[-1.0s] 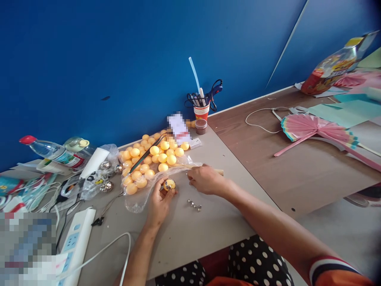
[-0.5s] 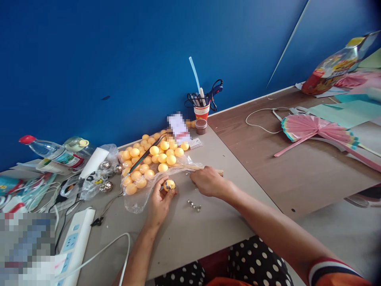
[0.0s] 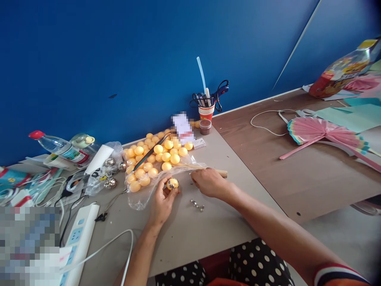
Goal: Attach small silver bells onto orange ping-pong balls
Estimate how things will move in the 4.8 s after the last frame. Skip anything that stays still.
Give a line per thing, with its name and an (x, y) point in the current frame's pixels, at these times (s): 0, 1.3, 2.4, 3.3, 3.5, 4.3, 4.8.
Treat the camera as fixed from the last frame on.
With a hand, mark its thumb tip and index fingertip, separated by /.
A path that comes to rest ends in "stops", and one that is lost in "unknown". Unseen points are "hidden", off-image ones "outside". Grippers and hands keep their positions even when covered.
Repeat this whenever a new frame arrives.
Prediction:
right hand: (201, 183)/(197, 183) (192, 183)/(189, 185) (183, 181)/(183, 182) (182, 188)/(182, 188) (183, 188)/(183, 189) (184, 188)/(184, 187) (184, 186)/(185, 186)

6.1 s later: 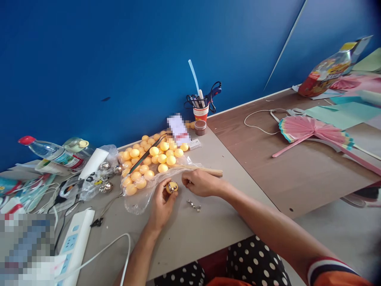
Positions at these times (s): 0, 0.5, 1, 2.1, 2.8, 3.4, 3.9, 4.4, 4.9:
right hand: (192, 185)/(187, 188) (182, 183)/(183, 183) (179, 185)/(179, 184) (179, 189)/(181, 189) (180, 189)/(181, 190) (179, 189)/(180, 188) (177, 189)/(181, 187) (189, 189)/(187, 187) (200, 187)/(199, 184)

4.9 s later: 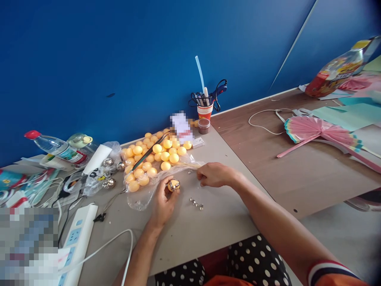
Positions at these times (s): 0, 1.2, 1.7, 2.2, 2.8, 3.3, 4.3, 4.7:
orange ping-pong ball with silver studs: (173, 186) (172, 183) (171, 184) (171, 183) (169, 182) (160, 180) stops
cluster of small silver bells: (196, 204) (196, 204) (196, 204) hidden hidden (172, 187) hidden hidden
left hand: (177, 188)/(172, 178) (175, 185)/(172, 176) (175, 185)/(171, 177) (176, 184)/(171, 176) (173, 183)/(170, 176) (163, 179)/(158, 173) (161, 179)/(156, 175) (161, 180)/(157, 177)
right hand: (203, 185)/(201, 183) (201, 171)/(203, 175) (203, 191)/(201, 173) (181, 196)/(180, 178) (174, 188)/(175, 186) (174, 192)/(168, 183) (174, 202)/(163, 192) (174, 190)/(171, 196)

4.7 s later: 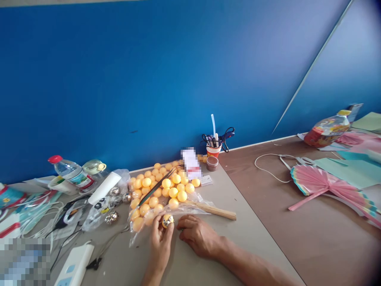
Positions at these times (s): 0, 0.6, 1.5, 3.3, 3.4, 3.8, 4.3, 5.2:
orange ping-pong ball with silver studs: (167, 221) (172, 224) (168, 220) (173, 218) (174, 218) (177, 216) (176, 217) (174, 214)
left hand: (170, 222)/(164, 215) (174, 225)/(172, 217) (170, 224)/(167, 213) (174, 218)/(175, 211) unknown
right hand: (183, 237)/(179, 244) (189, 233)/(184, 227) (188, 232)/(184, 232) (190, 211)/(189, 211) (188, 212)/(189, 211) (184, 220)/(185, 222) (183, 220)/(186, 221) (188, 231)/(183, 233)

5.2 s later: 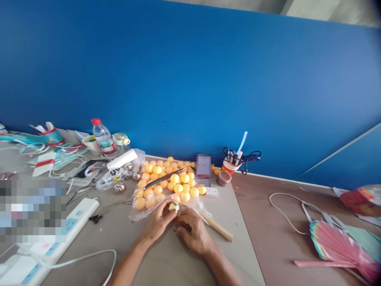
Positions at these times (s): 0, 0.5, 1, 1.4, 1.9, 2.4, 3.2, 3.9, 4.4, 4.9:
left hand: (177, 210)/(176, 203) (176, 210)/(176, 202) (179, 217)/(180, 205) (180, 216)/(179, 205) (180, 216)/(180, 204) (180, 216)/(180, 204) (180, 217)/(181, 205) (180, 216)/(181, 206) (175, 210)/(177, 205) (174, 208)/(178, 206)
right hand: (181, 229)/(176, 228) (176, 228)/(173, 232) (183, 215)/(184, 218) (180, 216)/(182, 218) (180, 218)/(183, 220) (181, 216)/(183, 220) (182, 218)/(184, 219) (181, 217)/(184, 218) (182, 220)/(183, 222) (188, 214)/(188, 217)

